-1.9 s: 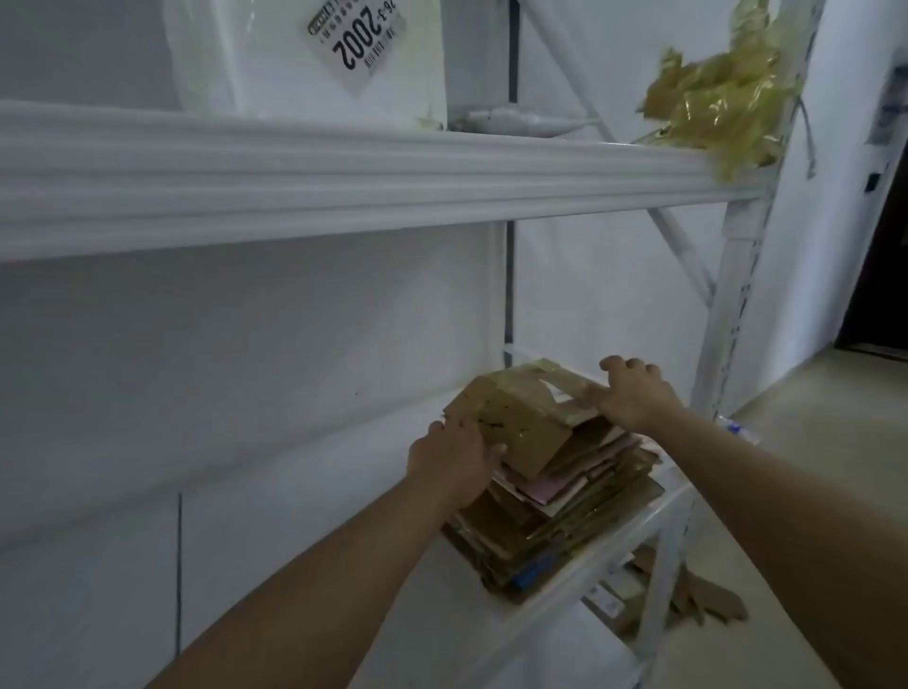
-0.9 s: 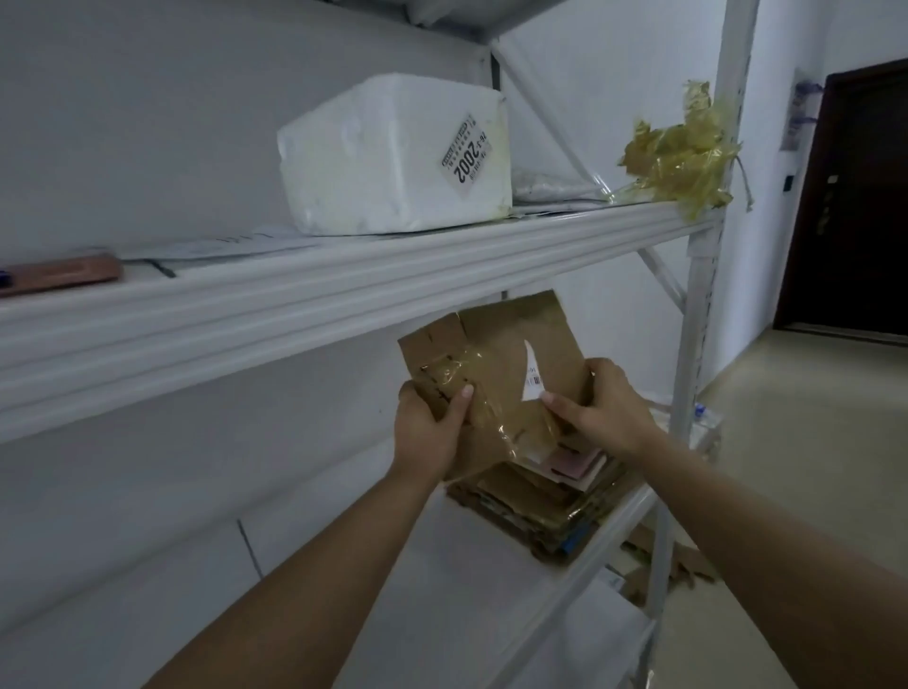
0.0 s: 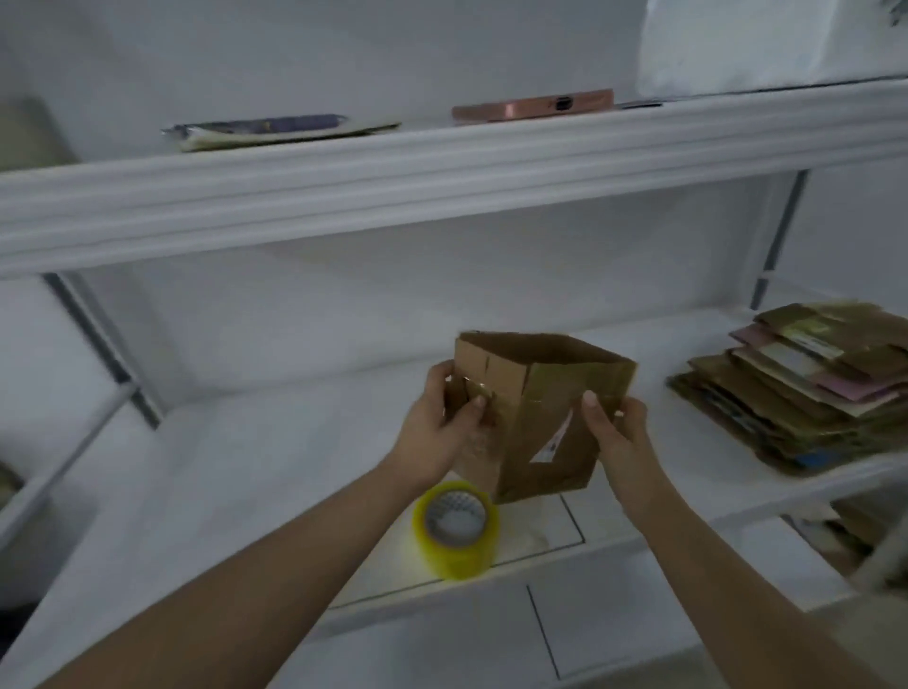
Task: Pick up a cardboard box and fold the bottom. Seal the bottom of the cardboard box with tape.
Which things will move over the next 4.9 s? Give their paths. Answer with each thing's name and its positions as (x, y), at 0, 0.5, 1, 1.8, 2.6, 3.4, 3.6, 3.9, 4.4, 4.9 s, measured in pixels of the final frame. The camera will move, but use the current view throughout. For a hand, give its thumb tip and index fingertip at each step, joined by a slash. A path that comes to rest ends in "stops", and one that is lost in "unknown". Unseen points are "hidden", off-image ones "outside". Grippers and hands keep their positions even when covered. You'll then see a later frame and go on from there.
small brown cardboard box: (539, 415) (288, 455) (237, 511) (235, 524) (245, 529) (240, 530) (249, 528) (223, 541) (224, 550) (219, 540)
yellow roll of packing tape: (455, 528) (455, 528) (455, 528) (455, 528) (455, 528) (452, 557) (374, 486) (233, 464) (248, 470) (231, 458)
left hand: (483, 396)/(467, 366) (200, 411)/(229, 409) (156, 467)/(207, 469) (154, 469)/(188, 461) (239, 495)/(252, 454) (225, 495)/(254, 452) (244, 496)/(253, 451) (211, 485)/(242, 447) (175, 449)/(237, 450) (181, 449)/(219, 483)
right hand: (585, 393)/(599, 391) (357, 400)/(341, 413) (285, 454)/(285, 466) (286, 484)/(266, 470) (292, 446)/(284, 449) (403, 515)/(402, 519) (335, 449)/(326, 448) (174, 435)/(178, 434) (177, 441)/(198, 436) (198, 440)/(213, 432)

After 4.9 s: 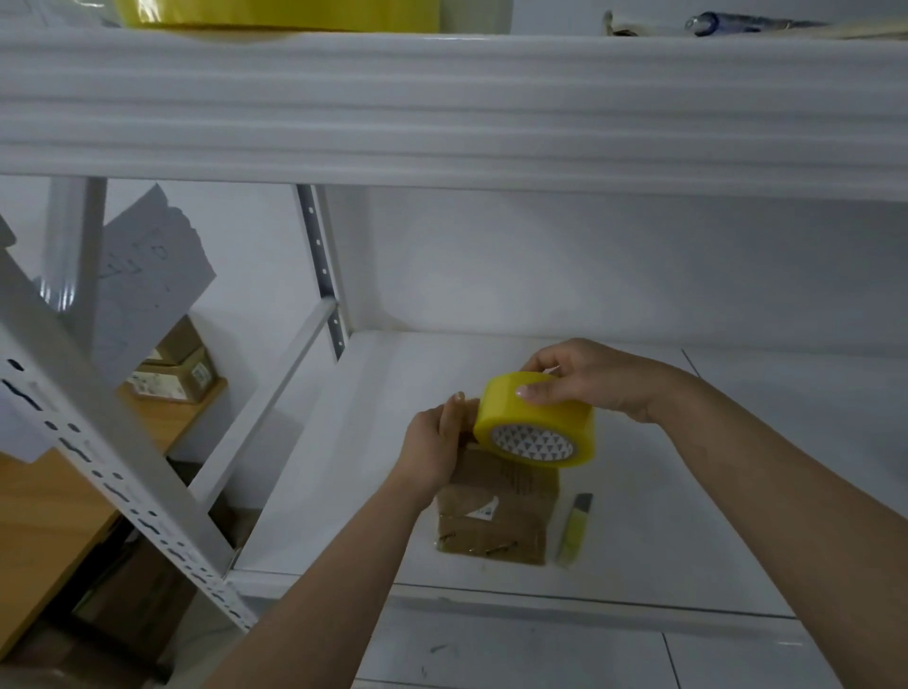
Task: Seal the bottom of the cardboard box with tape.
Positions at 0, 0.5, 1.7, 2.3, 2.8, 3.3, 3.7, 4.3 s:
small brown cardboard box: (498, 500) (498, 500) (504, 496) (506, 494) (442, 519) (447, 512) (447, 511) (446, 500)
yellow roll of packing tape: (535, 422) (536, 430) (519, 443) (518, 430) (475, 448) (571, 508) (570, 507) (547, 477)
left hand: (458, 392)/(477, 434) (407, 393)/(443, 396) (450, 456)/(456, 448) (516, 494)/(472, 398) (437, 523)/(423, 425) (438, 523)/(436, 430) (499, 473)/(472, 410) (498, 462)/(489, 426)
right hand: (513, 396)/(511, 387) (471, 394)/(508, 407) (461, 414)/(473, 417) (476, 404)/(479, 399) (438, 399)/(475, 424) (498, 459)/(547, 468) (498, 458)/(546, 467) (587, 441)/(578, 444)

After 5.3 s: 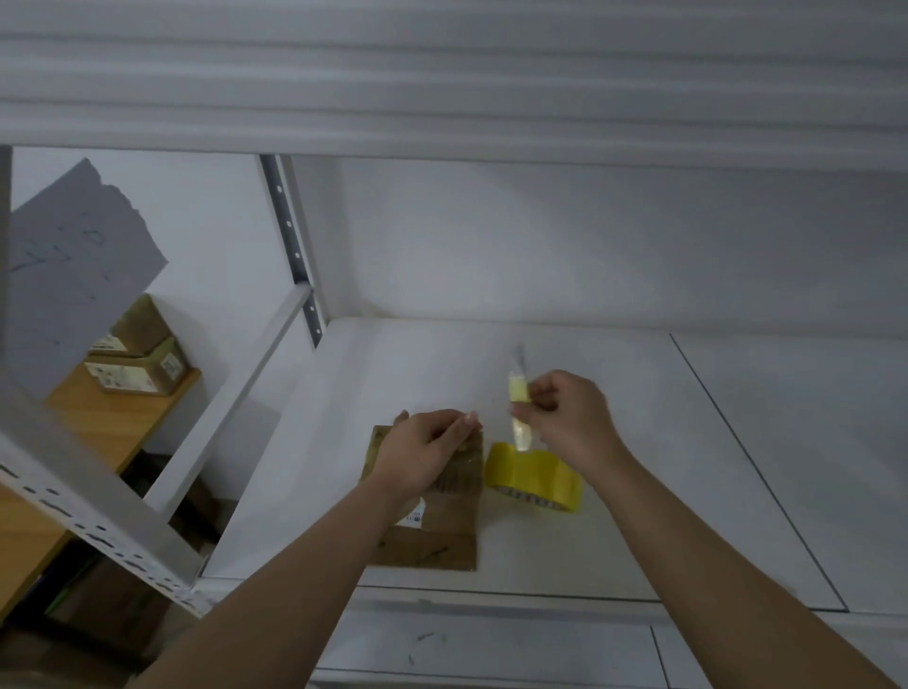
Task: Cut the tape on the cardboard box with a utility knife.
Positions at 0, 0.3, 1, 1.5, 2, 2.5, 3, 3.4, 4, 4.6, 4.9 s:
yellow roll of packing tape: (533, 477) (533, 477) (528, 474) (579, 496) (582, 517) (608, 522) (616, 529) (610, 500) (557, 513) (549, 490) (591, 518)
yellow utility knife: (519, 402) (457, 425) (465, 414) (489, 447) (508, 460) (483, 420) (503, 482) (507, 409) (488, 416) (427, 425) (379, 468)
left hand: (474, 405)/(485, 430) (467, 404)/(481, 441) (466, 412)/(479, 437) (488, 444)/(486, 477) (498, 447)/(481, 473) (490, 441)/(468, 434) (481, 489)/(477, 485) (512, 399)/(489, 437) (532, 417)/(513, 438) (452, 415)/(431, 449) (417, 461)/(402, 493)
right hand: (502, 411)/(524, 402) (462, 436)/(469, 404) (499, 463)/(502, 444) (531, 453)/(523, 452) (533, 446)/(528, 451) (569, 447)/(566, 461) (579, 455)/(579, 475) (567, 425)/(564, 425) (524, 404)/(514, 413) (528, 421)/(523, 430) (527, 464)/(525, 453)

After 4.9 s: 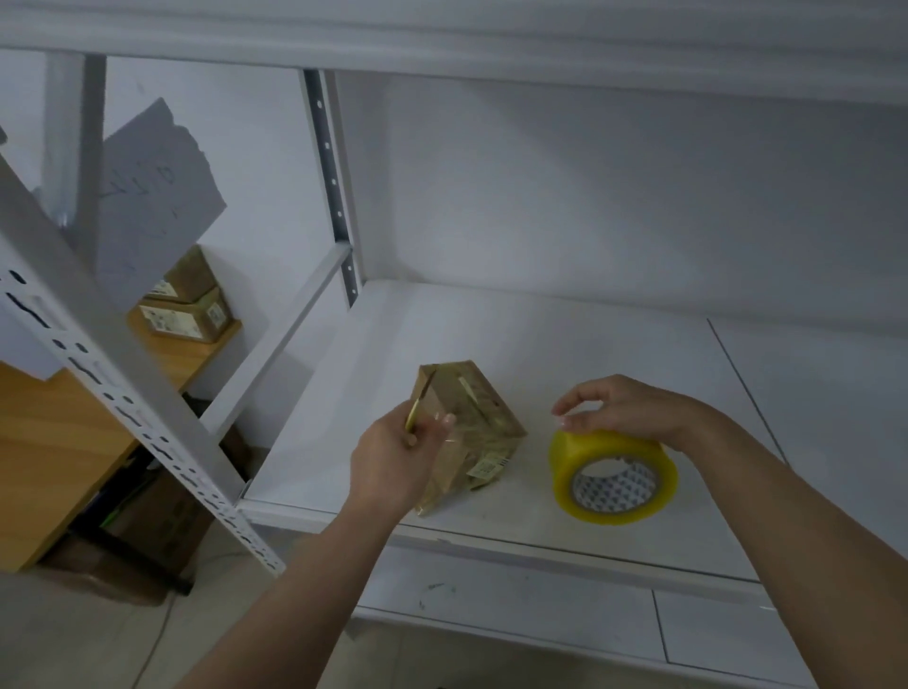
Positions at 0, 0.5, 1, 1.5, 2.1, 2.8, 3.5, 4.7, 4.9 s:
small brown cardboard box: (465, 430) (465, 430) (465, 430) (465, 430) (509, 422) (511, 414) (515, 413) (510, 415) (553, 443)
yellow roll of packing tape: (613, 475) (585, 496) (642, 513) (643, 511) (595, 516) (590, 508) (634, 514) (660, 549) (672, 548)
yellow utility knife: (416, 406) (408, 403) (469, 395) (468, 401) (452, 447) (525, 391) (540, 420) (555, 419) (544, 449)
left hand: (448, 409)/(432, 438) (440, 405)/(436, 432) (499, 405)/(502, 415) (486, 405)/(458, 428) (470, 431)/(473, 471) (543, 383)/(533, 420) (562, 411)/(526, 453) (539, 450)/(531, 431) (531, 484)/(527, 452)
right hand: (553, 422)/(551, 413) (528, 452)/(517, 433) (592, 448)/(585, 443) (586, 443)/(592, 450) (548, 450)/(548, 463) (537, 447)/(548, 449) (584, 457)/(573, 447) (619, 465)/(615, 477) (633, 467)/(636, 484)

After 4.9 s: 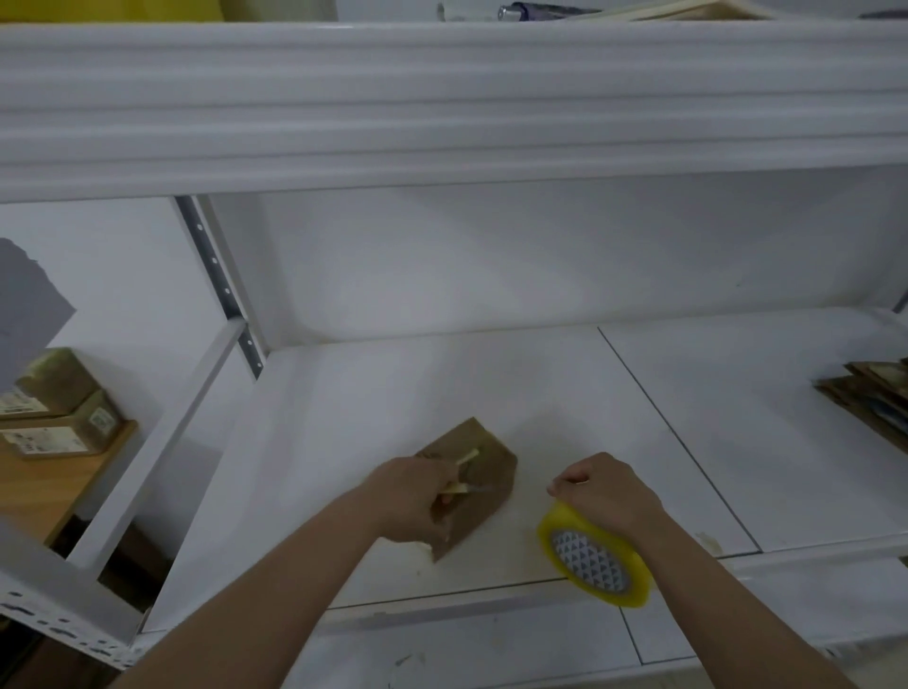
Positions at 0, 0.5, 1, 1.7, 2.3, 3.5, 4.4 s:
yellow roll of packing tape: (593, 555) (594, 531) (599, 523) (546, 492) (582, 507) (561, 529) (574, 524)
yellow utility knife: (460, 489) (477, 475) (488, 489) (474, 404) (345, 470) (409, 509) (492, 448)
left hand: (453, 527)/(444, 496) (486, 501)/(479, 420) (488, 497)/(503, 436) (509, 429)/(488, 443) (385, 463)/(378, 500) (423, 501)/(428, 543) (493, 441)/(496, 484)
right hand: (546, 484)/(551, 501) (555, 460)/(556, 469) (558, 450)/(560, 459) (523, 401)/(520, 404) (514, 446)/(537, 448) (510, 487)/(525, 480) (511, 474)/(521, 477)

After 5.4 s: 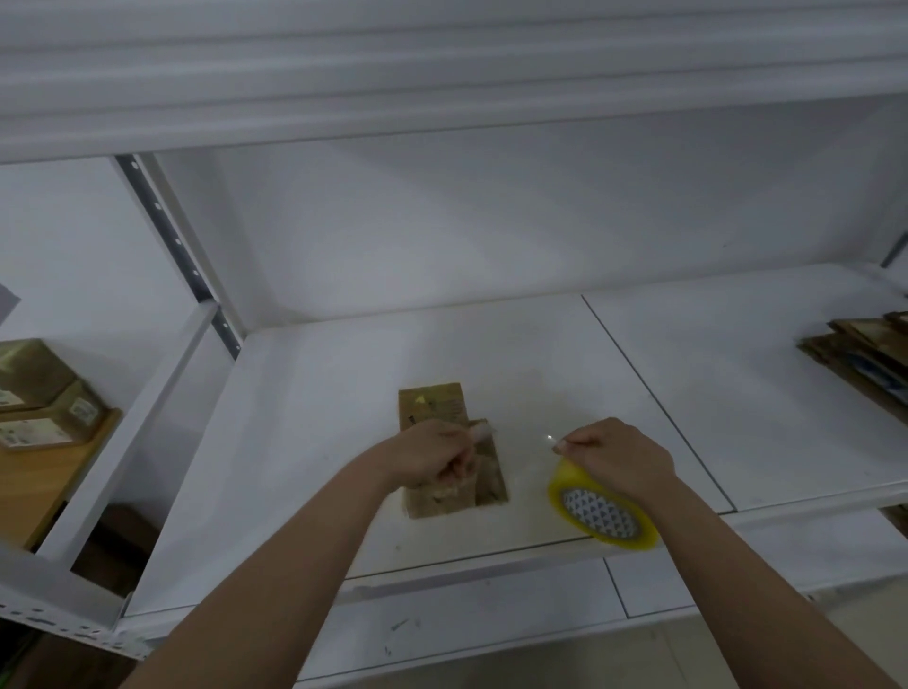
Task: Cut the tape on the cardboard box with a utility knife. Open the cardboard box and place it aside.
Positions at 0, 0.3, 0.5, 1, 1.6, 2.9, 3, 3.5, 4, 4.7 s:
small brown cardboard box: (445, 449) (446, 449) (446, 444) (425, 437) (425, 437) (445, 447) stops
yellow roll of packing tape: (603, 507) (602, 506) (597, 504) (585, 479) (563, 422) (596, 478) stops
yellow utility knife: (474, 433) (457, 409) (477, 418) (481, 405) (497, 424) (280, 530) stops
left hand: (477, 432)/(466, 467) (483, 437)/(459, 443) (473, 455)/(461, 433) (535, 416)/(507, 418) (540, 431)/(543, 436) (428, 488)/(429, 446) (423, 485)/(428, 444) (413, 491)/(414, 489) (424, 485)/(399, 475) (435, 478)/(435, 426)
right hand: (552, 438)/(558, 459) (554, 435)/(554, 451) (550, 436)/(546, 444) (542, 407)/(533, 413) (558, 392)/(553, 376) (463, 487)/(454, 438) (462, 481)/(453, 437) (464, 479)/(454, 434) (463, 481)/(454, 436) (473, 500)/(493, 508)

